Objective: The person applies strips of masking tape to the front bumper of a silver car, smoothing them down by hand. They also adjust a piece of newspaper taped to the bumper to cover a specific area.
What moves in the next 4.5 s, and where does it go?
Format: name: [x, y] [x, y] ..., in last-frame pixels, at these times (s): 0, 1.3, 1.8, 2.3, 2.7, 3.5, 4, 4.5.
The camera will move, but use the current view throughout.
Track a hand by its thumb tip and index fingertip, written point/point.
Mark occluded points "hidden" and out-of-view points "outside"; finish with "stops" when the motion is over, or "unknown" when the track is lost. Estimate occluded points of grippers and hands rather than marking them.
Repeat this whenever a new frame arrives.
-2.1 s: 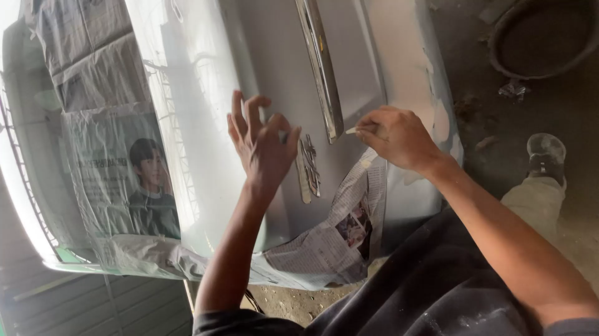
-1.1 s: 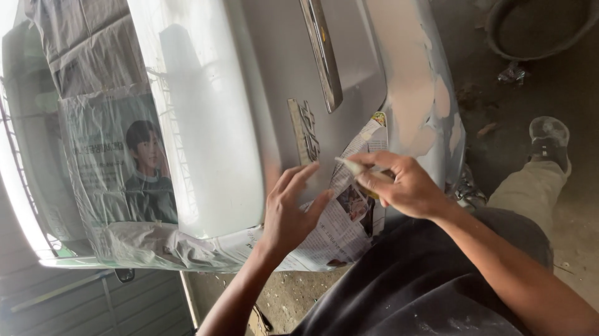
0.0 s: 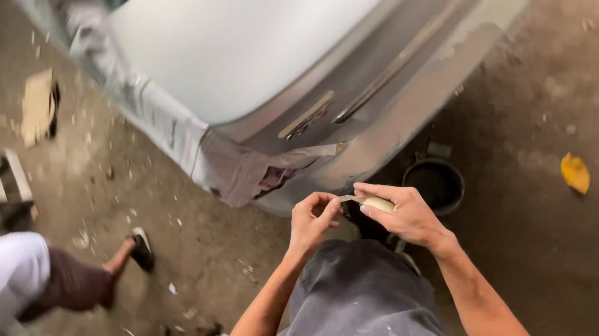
roll of masking tape: [378, 204] [340, 107] hidden hidden hidden hidden hidden hidden
left hand: [338, 201]/[339, 201] [294, 138]/[297, 134] [292, 135]/[296, 136] [294, 135]/[298, 135] [294, 130]/[298, 132] [295, 146]/[276, 147] [299, 141]/[280, 146] [296, 140]/[291, 143]
right hand: [365, 208]/[360, 186] [333, 118]/[320, 118] [312, 105]/[302, 116] [313, 113]/[296, 124] [315, 103]/[291, 121] [310, 103]/[287, 119] [308, 113]/[288, 120] [306, 117]/[289, 119]

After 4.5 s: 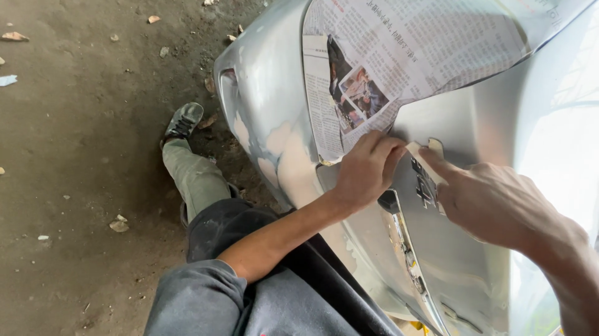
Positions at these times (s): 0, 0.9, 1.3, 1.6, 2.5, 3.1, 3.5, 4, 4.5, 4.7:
roll of masking tape: hidden [478, 209] [475, 198] [479, 201] [473, 217] [459, 215] [427, 211] [428, 215] [418, 209] [413, 214]
left hand: [406, 152]/[402, 143] [413, 154]/[415, 148] [414, 165]/[415, 153] [412, 135]/[414, 125] [422, 138]/[421, 135] [402, 163]/[432, 157] [399, 157]/[427, 155] [396, 159]/[425, 162] [382, 166]/[413, 172] [372, 167]/[402, 179]
right hand: [445, 187]/[429, 149] [454, 182]/[439, 143] [456, 175]/[436, 137] [457, 180]/[436, 146] [446, 192]/[428, 148] [461, 203]/[461, 181] [420, 216]/[426, 187] [423, 218]/[435, 183] [405, 219]/[428, 184] [399, 211]/[429, 189]

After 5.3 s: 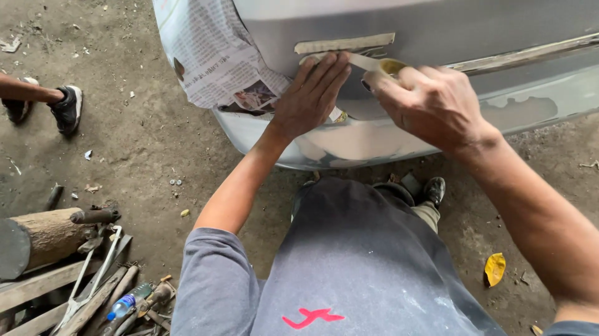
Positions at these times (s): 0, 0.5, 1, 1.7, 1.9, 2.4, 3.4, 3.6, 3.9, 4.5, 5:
roll of masking tape: [393, 71] [413, 59] [410, 64] [413, 62] [412, 56] [418, 54] [416, 53] [416, 54] [419, 55] [397, 79] [409, 81]
left hand: [336, 90]/[344, 66] [332, 89]/[350, 68] [349, 88]/[352, 66] [333, 78]/[342, 55] [335, 78]/[348, 55] [352, 73]/[372, 53] [363, 74]/[378, 53] [360, 58]/[356, 50] [356, 65]/[365, 48] [369, 54]/[357, 55] [374, 53]/[360, 55]
right hand: [379, 89]/[374, 71] [399, 63]/[387, 52] [397, 72]/[386, 63] [401, 71]/[379, 55] [403, 66]/[382, 51] [399, 60]/[382, 47] [396, 60]/[395, 48] [399, 63]/[393, 47] [407, 64]/[392, 48] [375, 80]/[386, 81] [383, 53]/[389, 52]

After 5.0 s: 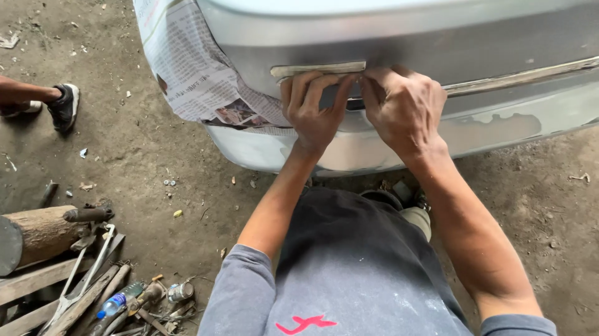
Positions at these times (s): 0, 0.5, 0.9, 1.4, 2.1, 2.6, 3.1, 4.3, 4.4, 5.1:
roll of masking tape: [387, 107] [399, 110] [421, 142] [394, 142] [376, 131] [343, 106] [343, 98] [374, 104] [380, 104] [388, 84]
left hand: [353, 78]/[339, 80] [355, 75]/[336, 80] [355, 73]/[342, 83] [376, 137]/[368, 122] [315, 109]/[309, 100] [298, 90]/[288, 81] [293, 88]/[283, 83] [348, 107]/[318, 80] [351, 107]/[319, 79] [349, 99]/[333, 76]
right hand: [361, 79]/[367, 77] [367, 116]/[370, 117] [397, 139]/[395, 125] [376, 157]/[373, 130] [352, 134]/[339, 107] [336, 116]/[328, 103] [340, 106]/[334, 95] [363, 114]/[355, 100] [365, 111]/[362, 97] [360, 88]/[378, 89]

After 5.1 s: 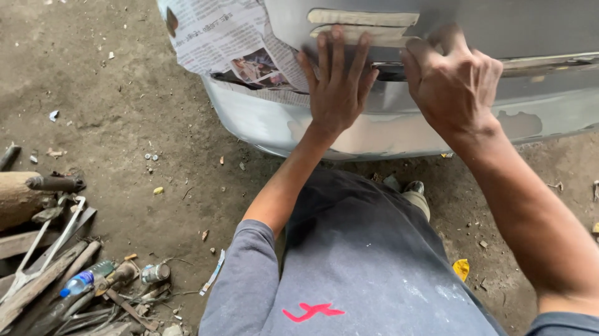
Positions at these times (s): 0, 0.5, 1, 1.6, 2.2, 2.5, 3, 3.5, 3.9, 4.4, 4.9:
roll of masking tape: [432, 51] [431, 66] [429, 80] [407, 101] [421, 101] [433, 102] [443, 99] [410, 94] [397, 96] [385, 81] [417, 48]
left hand: [377, 71]/[367, 40] [393, 73]/[399, 45] [381, 81]/[395, 59] [387, 96]/[384, 91] [336, 57]/[331, 52] [312, 24]/[301, 18] [313, 27]/[301, 19] [374, 92]/[374, 91] [356, 81]/[357, 75] [332, 57]/[331, 57] [310, 32]/[307, 28]
right hand: [401, 53]/[418, 58] [411, 44]/[419, 51] [437, 82]/[437, 75] [398, 99]/[389, 80] [399, 95]/[401, 85] [410, 95]/[413, 83] [426, 93]/[423, 78] [406, 116]/[409, 97] [415, 121]/[409, 108] [388, 106]/[385, 69] [388, 69]/[377, 29]

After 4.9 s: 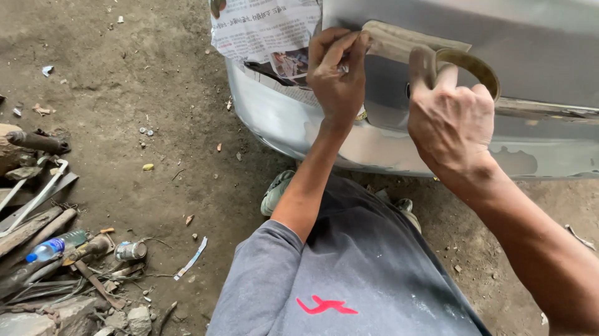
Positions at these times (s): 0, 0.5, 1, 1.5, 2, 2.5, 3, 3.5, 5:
roll of masking tape: [465, 76] [465, 78] [448, 126] [438, 149] [445, 151] [464, 124] [474, 83] [490, 77] [501, 149]
left hand: [364, 39]/[361, 34] [364, 42]/[361, 35] [367, 89]/[367, 91] [412, 115]/[408, 120] [410, 112]/[405, 118] [397, 107]/[389, 112] [350, 41]/[345, 44] [348, 44]/[345, 39] [373, 119]/[368, 120]
right hand: [431, 91]/[429, 49] [427, 92]/[418, 42] [443, 140]/[438, 126] [450, 160]/[437, 160] [451, 159]/[436, 169] [455, 128]/[454, 142] [449, 67]/[452, 110] [460, 65]/[463, 103] [477, 161]/[487, 176]

